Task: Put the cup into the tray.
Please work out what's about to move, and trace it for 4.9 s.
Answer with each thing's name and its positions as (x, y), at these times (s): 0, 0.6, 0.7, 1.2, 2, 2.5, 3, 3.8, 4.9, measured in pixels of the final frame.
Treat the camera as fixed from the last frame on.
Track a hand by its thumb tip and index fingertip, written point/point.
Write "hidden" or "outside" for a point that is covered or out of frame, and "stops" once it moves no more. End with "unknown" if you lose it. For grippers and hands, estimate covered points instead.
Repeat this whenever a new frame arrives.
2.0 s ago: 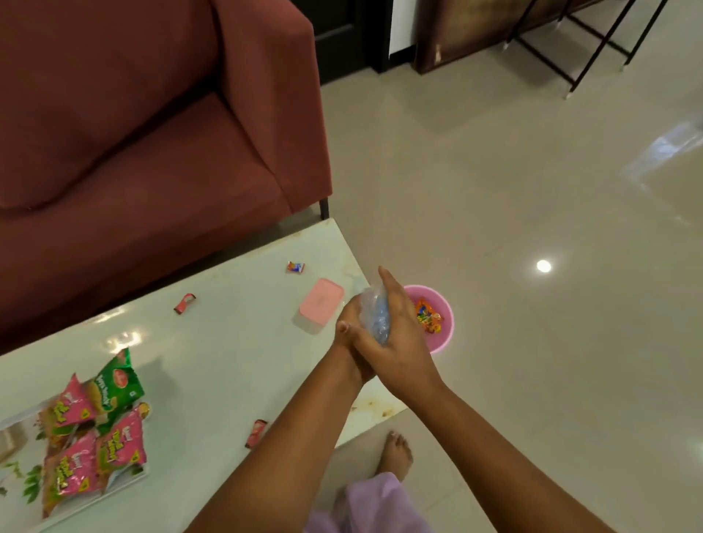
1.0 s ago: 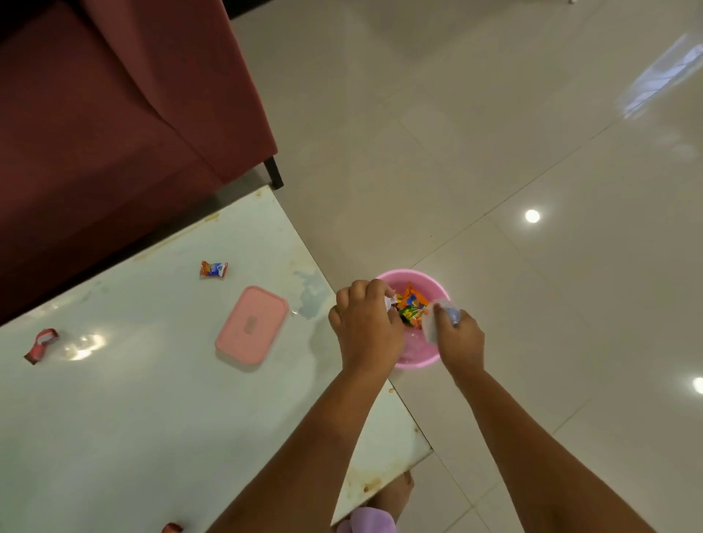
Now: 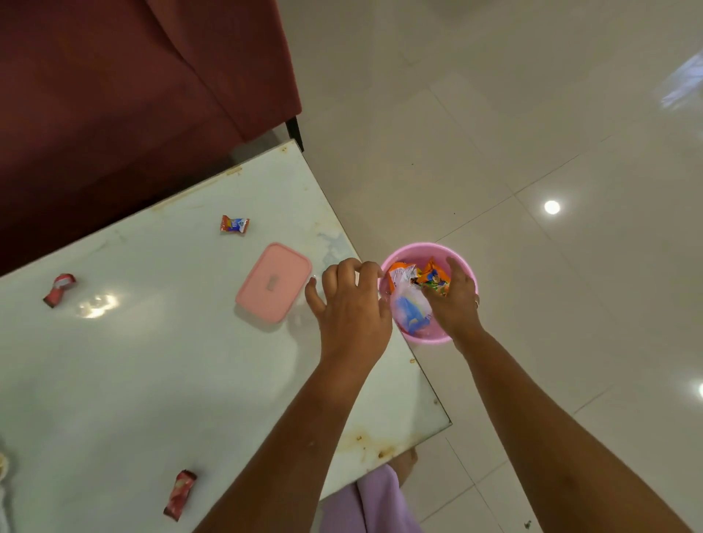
left hand: (374, 303)/(371, 279) (182, 404)/(136, 361) (114, 460)/(60, 416) outside outside outside outside outside outside
right hand: (421, 283)/(445, 257) (183, 386)/(181, 337) (119, 446)/(113, 395) outside outside outside outside outside outside

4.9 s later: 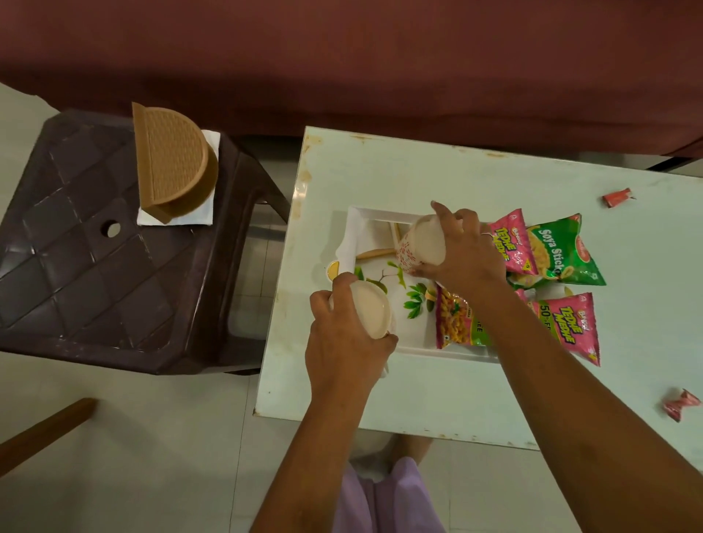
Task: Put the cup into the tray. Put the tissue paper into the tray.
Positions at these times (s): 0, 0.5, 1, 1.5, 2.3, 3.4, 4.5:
white mug with red flowers: (366, 311) (392, 299) (408, 298) (420, 311) (427, 313) stops
brown woven napkin holder: (172, 162) (172, 162) (172, 162) (172, 162) (172, 162) (331, 214) (372, 252)
left hand: (401, 329)/(352, 273) (428, 307)/(368, 279) (440, 296)/(381, 273) (440, 283)/(388, 303) (306, 252)/(293, 256) (302, 231)/(323, 238) (338, 254)/(328, 233)
right hand: (413, 272)/(436, 208) (431, 341)/(419, 305) (440, 320)/(423, 290) (450, 300)/(450, 293) (345, 236)/(343, 230) (304, 237)/(312, 241) (368, 273)/(366, 266)

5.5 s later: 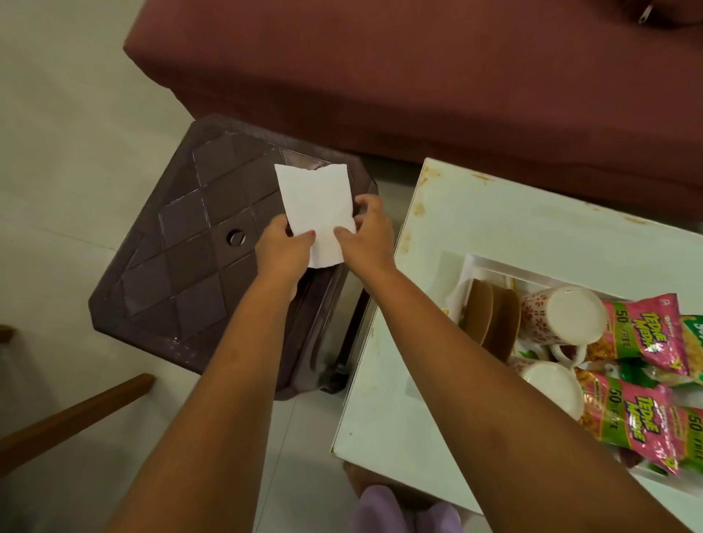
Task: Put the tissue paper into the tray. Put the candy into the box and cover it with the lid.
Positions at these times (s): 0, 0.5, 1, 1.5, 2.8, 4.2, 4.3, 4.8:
brown woven napkin holder: (490, 319) (490, 319) (490, 319) (490, 319) (513, 319) (598, 345) stops
white tissue paper: (316, 211) (364, 221) (438, 240) (544, 274) (530, 311) (637, 341) stops
left hand: (309, 232)/(300, 218) (354, 240)/(345, 227) (434, 259)/(426, 235) (520, 297)/(514, 284) (496, 323)/(483, 321) (564, 336)/(521, 311) (552, 328)/(508, 307) (496, 293)/(456, 289)
right hand: (335, 229)/(359, 200) (382, 237)/(376, 214) (455, 264)/(453, 230) (522, 309)/(526, 274) (508, 332)/(506, 321) (695, 388)/(696, 368) (694, 384)/(698, 364) outside

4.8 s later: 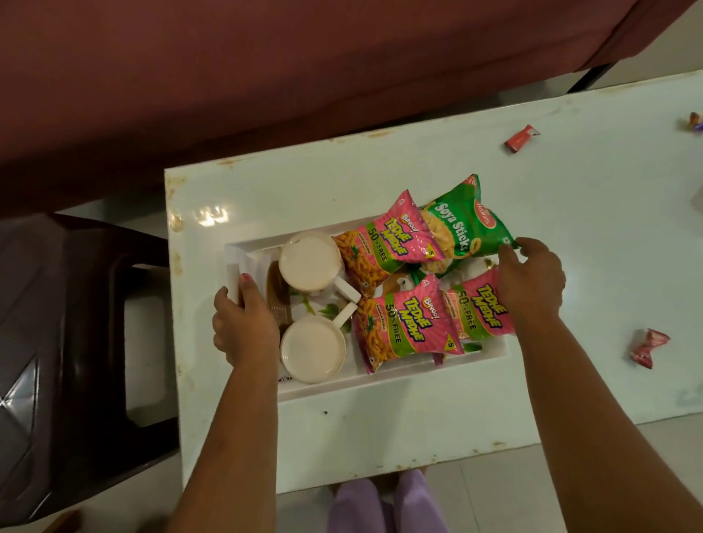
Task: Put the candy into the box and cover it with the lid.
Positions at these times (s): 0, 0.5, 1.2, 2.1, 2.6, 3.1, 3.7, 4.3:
white tray with leaf print: (368, 308) (369, 305) (427, 299) (519, 274) stops
left hand: (236, 278)/(220, 289) (241, 274)/(223, 297) (289, 235)/(281, 266) (409, 230)/(375, 258) (561, 212)/(513, 154) outside outside outside
right hand: (507, 245)/(516, 240) (482, 241)/(476, 256) (593, 218)/(565, 254) (668, 196)/(633, 232) outside outside outside outside

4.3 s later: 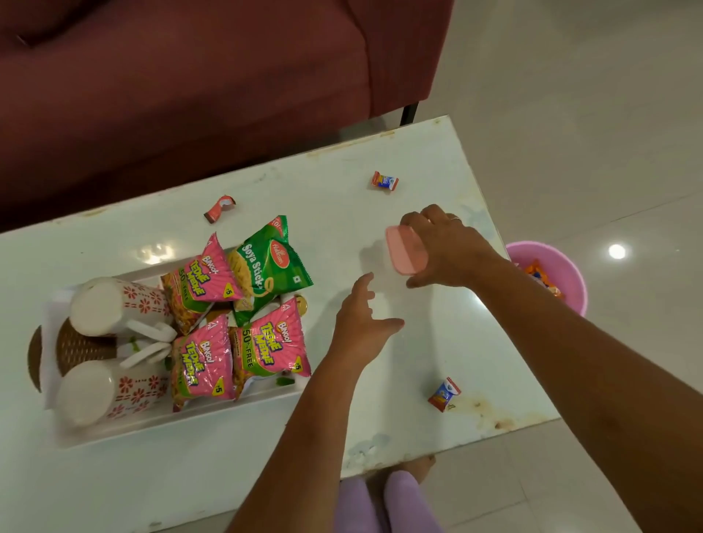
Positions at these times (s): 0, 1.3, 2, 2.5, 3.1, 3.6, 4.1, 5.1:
pink box lid: (410, 248) (427, 245) (427, 271) stops
small clear plastic box: (398, 267) (371, 303) (367, 308) stops
red wrapped candy: (303, 413) (303, 413) (303, 413) (317, 388) (335, 354) (368, 312) stops
red wrapped candy: (220, 208) (220, 208) (220, 208) (220, 208) (220, 208) (220, 208) (220, 208) (263, 188)
blue and orange wrapped candy: (444, 395) (444, 395) (444, 395) (443, 390) (391, 305) (368, 294) stops
blue and orange wrapped candy: (384, 181) (384, 181) (384, 181) (384, 181) (384, 181) (384, 181) (370, 184) (320, 209)
left hand: (405, 321)/(371, 272) (382, 325)/(352, 287) (388, 366)/(325, 322) (318, 437)/(323, 396) (333, 353)/(328, 354) (355, 291)/(350, 286) (302, 209)/(302, 204) (270, 199)/(276, 187)
right hand: (408, 285)/(406, 220) (433, 213)/(406, 234) (442, 299)/(465, 280) (436, 396)/(440, 370) (401, 299)/(387, 288) (387, 255)/(380, 247) (379, 206)/(370, 185) (329, 213)/(326, 205)

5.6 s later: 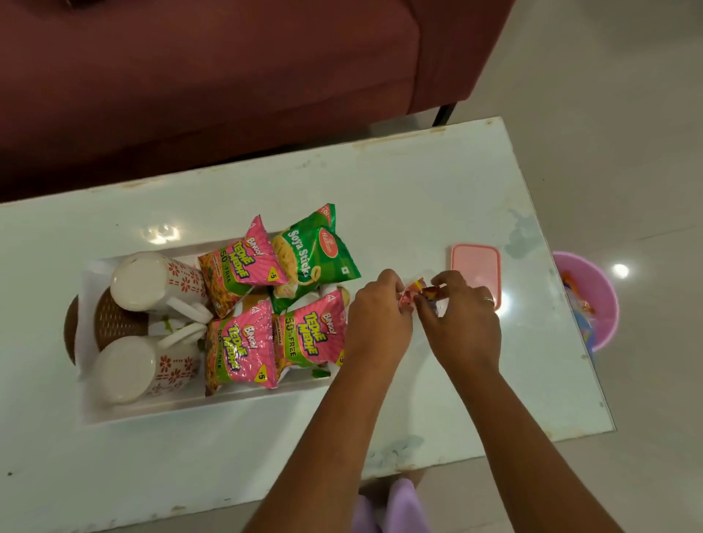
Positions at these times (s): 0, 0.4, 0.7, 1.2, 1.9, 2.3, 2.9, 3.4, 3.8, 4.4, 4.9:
pink box lid: (475, 273) (475, 273) (473, 271) (490, 296) (416, 304) (409, 302) (407, 297) (402, 309) (388, 297) stops
small clear plastic box: (416, 299) (416, 299) (424, 306) (410, 303) (407, 316) (405, 312) (403, 308) (398, 316) (385, 304) stops
blue and orange wrapped candy: (433, 292) (426, 325) (426, 325) (426, 325) hidden hidden hidden hidden hidden hidden hidden
left hand: (411, 300)/(403, 292) (408, 314)/(408, 284) (411, 330)/(404, 299) (421, 334)/(396, 293) (396, 312)/(384, 283) (389, 315)/(390, 282) (388, 304)/(378, 274) (383, 346)/(377, 297) (380, 361)/(383, 324) (375, 332)/(381, 297) (379, 327)/(385, 297)
right hand: (419, 291)/(435, 280) (472, 292)/(487, 269) (454, 298)/(473, 283) (487, 319)/(511, 275) (390, 334)/(418, 283) (383, 328)/(430, 274) (383, 324)/(426, 270) (425, 311)/(433, 275) (415, 299)/(415, 276) (406, 303)/(408, 283) (408, 290)/(407, 291)

